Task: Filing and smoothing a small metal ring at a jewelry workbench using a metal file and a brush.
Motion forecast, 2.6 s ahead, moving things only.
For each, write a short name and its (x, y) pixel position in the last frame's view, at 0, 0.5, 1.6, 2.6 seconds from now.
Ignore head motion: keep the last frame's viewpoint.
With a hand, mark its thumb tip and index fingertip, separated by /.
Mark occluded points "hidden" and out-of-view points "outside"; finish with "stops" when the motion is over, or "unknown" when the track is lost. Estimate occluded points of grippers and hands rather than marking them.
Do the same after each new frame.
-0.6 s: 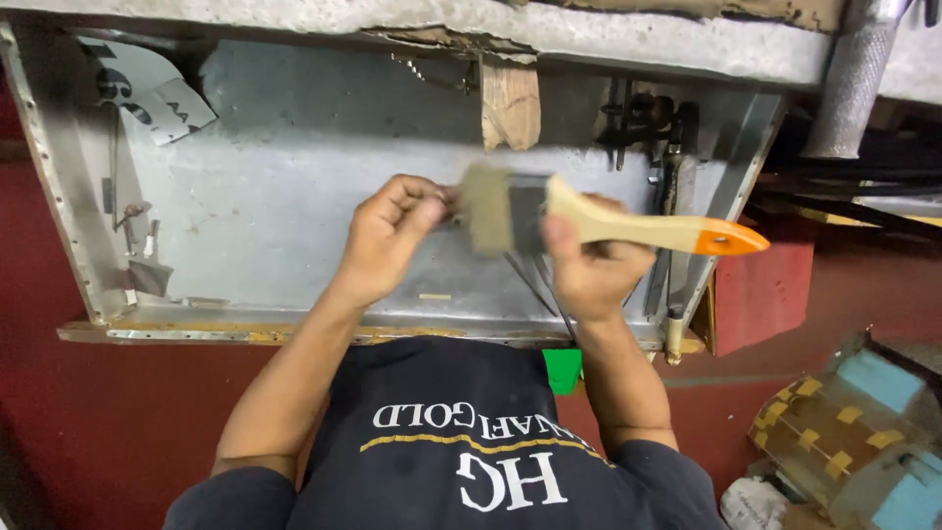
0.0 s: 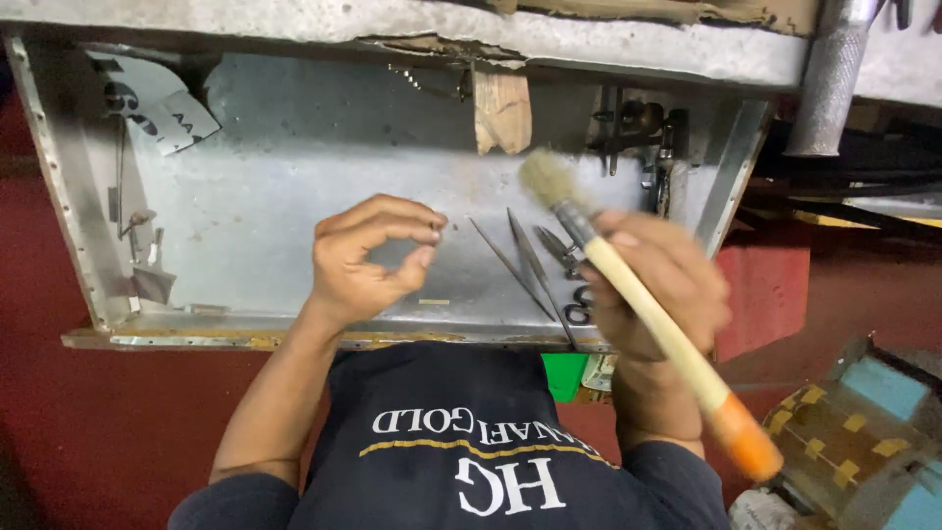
paintbrush with orange-tipped wooden handle: (630, 291) (488, 231) (510, 285) (658, 275)
small metal ring: (437, 225) (417, 186) hidden hidden
left hand: (437, 243)/(440, 239) (414, 198)/(417, 190) (404, 214)/(443, 139) (484, 290)/(477, 286)
right hand: (581, 266)/(609, 247) (477, 183)/(477, 187) (535, 204)/(554, 204) (557, 253)/(577, 239)

